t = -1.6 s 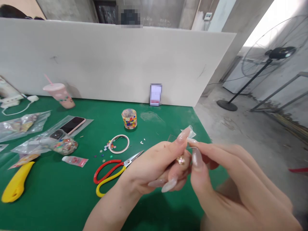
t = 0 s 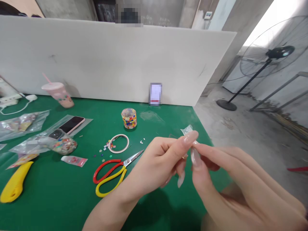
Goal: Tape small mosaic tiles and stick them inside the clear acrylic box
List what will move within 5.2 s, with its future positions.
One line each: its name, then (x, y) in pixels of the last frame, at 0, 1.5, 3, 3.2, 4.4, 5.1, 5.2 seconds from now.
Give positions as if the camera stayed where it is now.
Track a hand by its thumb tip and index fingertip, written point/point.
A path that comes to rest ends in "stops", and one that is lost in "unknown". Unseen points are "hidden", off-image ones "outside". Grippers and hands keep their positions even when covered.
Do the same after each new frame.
left hand: (193, 132)/(177, 178) (183, 131)/(162, 191) unknown
right hand: (199, 154)/(194, 155) (218, 160)/(189, 154) (157, 200)/(157, 174) (144, 196)/(143, 172) (191, 225)/(203, 165) (181, 226)/(170, 142) unknown

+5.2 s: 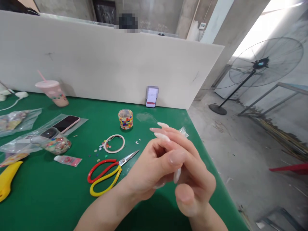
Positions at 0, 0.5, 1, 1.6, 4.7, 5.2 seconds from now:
small shiny mosaic tile with tape: hidden (200, 158) (202, 164) hidden hidden (187, 168)
right hand: (181, 197)/(162, 141) (207, 153)/(176, 160) (209, 152)/(190, 185) (221, 157)/(185, 191) unknown

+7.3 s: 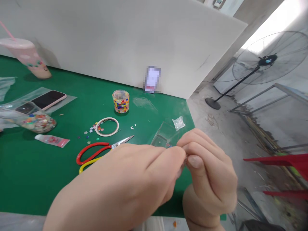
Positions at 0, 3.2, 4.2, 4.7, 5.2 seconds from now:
small shiny mosaic tile with tape: hidden (196, 175) (187, 170) (186, 176) (194, 167)
left hand: (155, 164)/(161, 182) (164, 175)/(171, 200) (166, 171)/(165, 198) (165, 175)/(159, 202) (163, 177)/(167, 194)

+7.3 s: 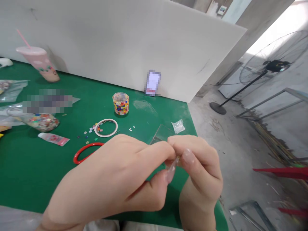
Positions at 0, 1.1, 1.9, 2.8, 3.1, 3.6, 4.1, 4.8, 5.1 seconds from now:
small shiny mosaic tile with tape: (179, 158) (173, 144) (172, 147) (171, 147) (173, 151) (172, 152) (169, 148) (171, 155) (170, 153)
left hand: (153, 157)/(159, 172) (159, 149)/(154, 169) (153, 153)/(153, 173) (154, 151)/(151, 171) (151, 151)/(152, 170) (149, 156)/(147, 173) (154, 153)/(149, 174) (147, 159)/(146, 179) (147, 159)/(146, 179)

